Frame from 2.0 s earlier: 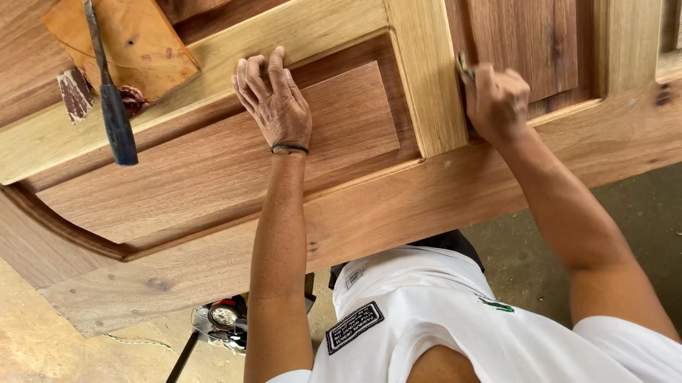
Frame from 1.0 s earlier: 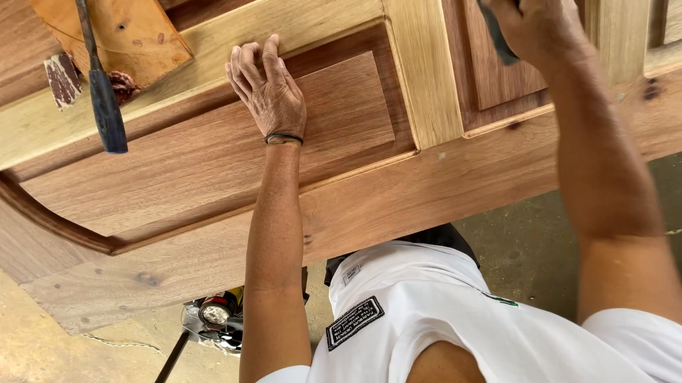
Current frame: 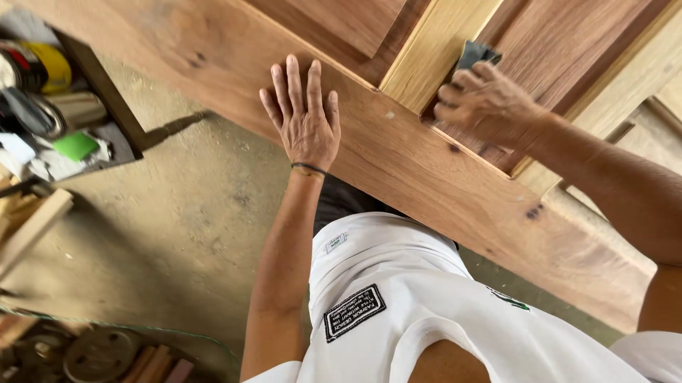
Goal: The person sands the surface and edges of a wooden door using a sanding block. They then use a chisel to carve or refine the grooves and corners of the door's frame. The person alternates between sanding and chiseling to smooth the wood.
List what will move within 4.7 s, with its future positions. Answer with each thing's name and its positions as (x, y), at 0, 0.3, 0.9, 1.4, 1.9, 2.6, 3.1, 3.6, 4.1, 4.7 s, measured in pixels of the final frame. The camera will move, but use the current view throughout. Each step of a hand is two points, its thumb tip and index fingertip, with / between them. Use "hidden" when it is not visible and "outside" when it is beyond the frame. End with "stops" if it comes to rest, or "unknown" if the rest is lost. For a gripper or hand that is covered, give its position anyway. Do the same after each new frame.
folded dark sandpaper: (476, 57) (478, 49) (462, 63) (513, 7) (529, 2) (478, 57) (502, 24) (529, 10) outside outside
left hand: (333, 93)/(314, 64) (333, 89)/(317, 63) (332, 88)/(319, 63) (332, 90)/(320, 64) (332, 89)/(320, 62) (333, 90)/(320, 63) (331, 91)/(320, 63) (332, 87)/(319, 60) (433, 126)/(434, 97) outside
right hand: (472, 117)/(451, 107) (471, 97)/(460, 102) (470, 113)/(457, 106) (490, 88)/(486, 82) (486, 54)/(508, 71) (471, 114)/(470, 113) (493, 93)/(475, 84) (478, 68)/(488, 75) unknown

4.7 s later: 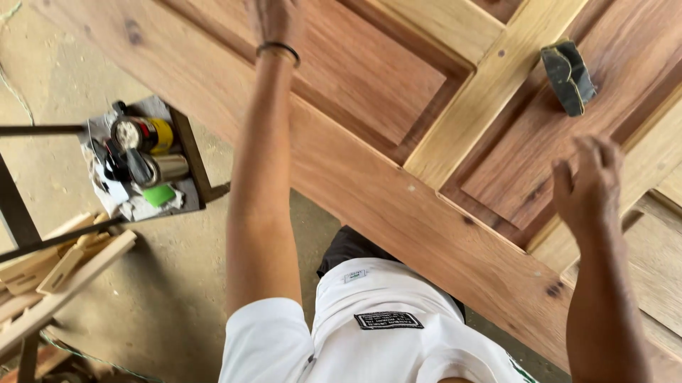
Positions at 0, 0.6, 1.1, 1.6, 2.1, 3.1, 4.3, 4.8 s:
chisel with dark blue handle: hidden outside (438, 74) (481, 164) (429, 230) (500, 228) (502, 223) (511, 222)
left hand: outside/(292, 0) outside (405, 112)/(412, 109) (465, 148)/(461, 155) (417, 221)/(410, 226) (287, 277)/(274, 278) (295, 283)/(288, 283) (293, 293)/(287, 293)
right hand: (560, 158)/(578, 132) (455, 121)/(456, 110) (456, 19)/(450, 42) (496, 183)/(480, 151) (451, 249)/(430, 225) (472, 212)/(464, 186) (479, 209)/(462, 184) (483, 208)/(464, 188)

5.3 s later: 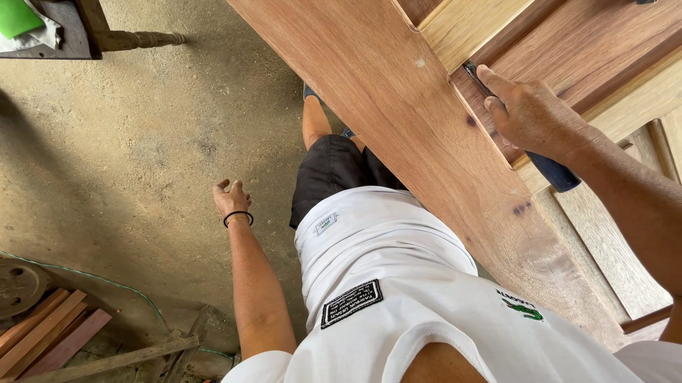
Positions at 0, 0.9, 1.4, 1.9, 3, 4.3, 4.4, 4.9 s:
chisel with dark blue handle: (517, 126) (529, 121) (534, 115) (545, 114) (559, 121) (563, 123) stops
left hand: (236, 183)/(228, 182) (237, 183)/(230, 183) (238, 184)/(230, 183) (257, 143)/(264, 145) (481, 116)/(462, 82) (474, 62)/(467, 38) (470, 61)/(465, 40) (473, 64)/(476, 35)
right hand: (492, 100)/(482, 69) (499, 93)/(482, 67) (506, 89)/(480, 65) (519, 87)/(528, 93) (548, 105)/(539, 90) (555, 110)/(548, 97) (555, 109)/(547, 98) (558, 108)/(550, 93)

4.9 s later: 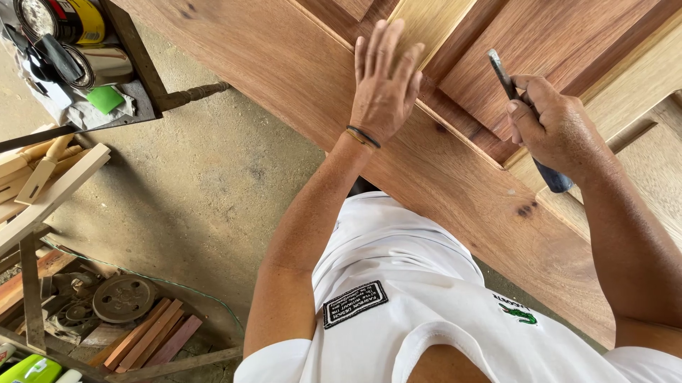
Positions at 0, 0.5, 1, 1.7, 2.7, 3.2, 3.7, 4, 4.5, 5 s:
chisel with dark blue handle: (526, 118) (533, 106) (523, 105) (513, 111) (508, 112) (510, 105) (511, 110) (510, 111) (492, 122) (498, 125)
left hand: (425, 77)/(421, 49) (436, 143)/(437, 115) (426, 159)/(432, 133) (427, 157)/(430, 133) (425, 153)/(427, 134) stops
right hand: (513, 107)/(507, 91) (492, 105)/(468, 74) (471, 105)/(452, 77) (465, 103)/(452, 89) (461, 104)/(455, 94) (461, 103)/(451, 93) (459, 106)/(459, 97) (460, 106)/(456, 97) (451, 122)/(435, 91) (452, 121)/(438, 96)

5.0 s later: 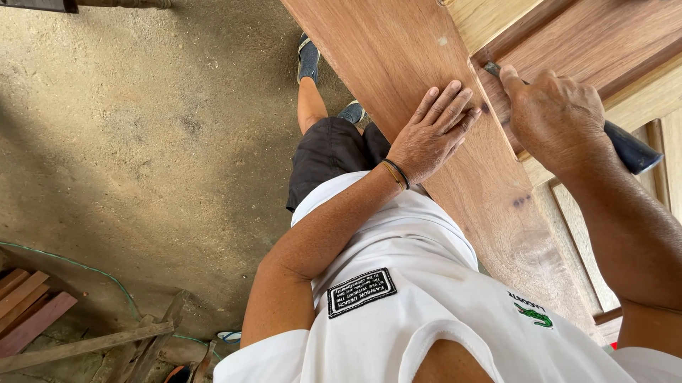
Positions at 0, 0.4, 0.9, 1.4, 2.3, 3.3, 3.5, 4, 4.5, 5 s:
chisel with dark blue handle: (568, 114) (576, 118) (569, 113) (596, 135) (601, 138) (599, 156) (603, 160) (597, 153) (552, 158) (584, 148)
left hand: (463, 130)/(478, 111) (464, 130)/(479, 110) (463, 129)/(479, 110) (488, 104)/(487, 53) (497, 109)/(499, 57) (483, 102)/(481, 59) (513, 157)/(496, 112) (491, 107)/(477, 111) (510, 119)/(507, 58) (529, 114)/(512, 66)
right hand: (522, 102)/(505, 73) (527, 104)/(509, 82) (523, 103)/(507, 76) (547, 111)/(522, 83) (569, 113)/(559, 76) (583, 130)/(567, 98) (593, 131)/(579, 96) (614, 132)/(613, 107) (573, 140)/(563, 126) (609, 132)/(602, 112)

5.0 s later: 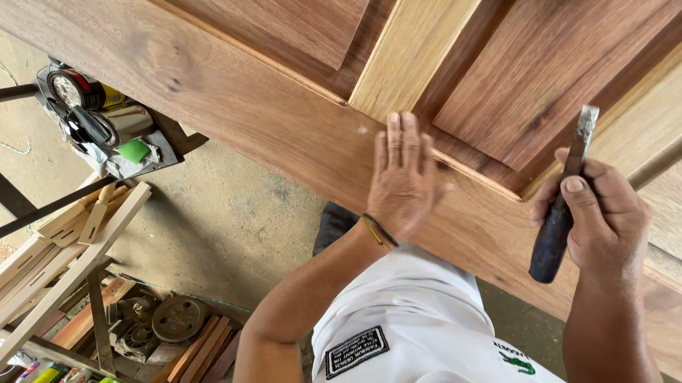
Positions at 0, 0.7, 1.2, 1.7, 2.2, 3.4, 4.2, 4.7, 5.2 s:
folded dark sandpaper: hidden hidden (470, 67) (440, 131) (396, 150) (447, 176) (637, 213) (628, 240) (614, 241)
chisel with dark blue handle: (566, 194) (304, 49) (275, 52) (271, 42) stops
left hand: (457, 184)/(433, 135) (309, 81)/(287, 51) (296, 69)/(270, 39) (319, 103)/(295, 79) (316, 105)/(293, 82) (315, 107)/(297, 82) (483, 188)/(483, 169) (542, 213)/(524, 189) (522, 182)/(530, 173)
right hand: (570, 181)/(559, 155) outside/(589, 4) (458, 98)/(440, 77) (422, 147)/(400, 128) (410, 172)/(392, 156) (441, 198)/(417, 173) (647, 242)/(641, 218) (633, 265)/(633, 232) (623, 261)/(621, 232)

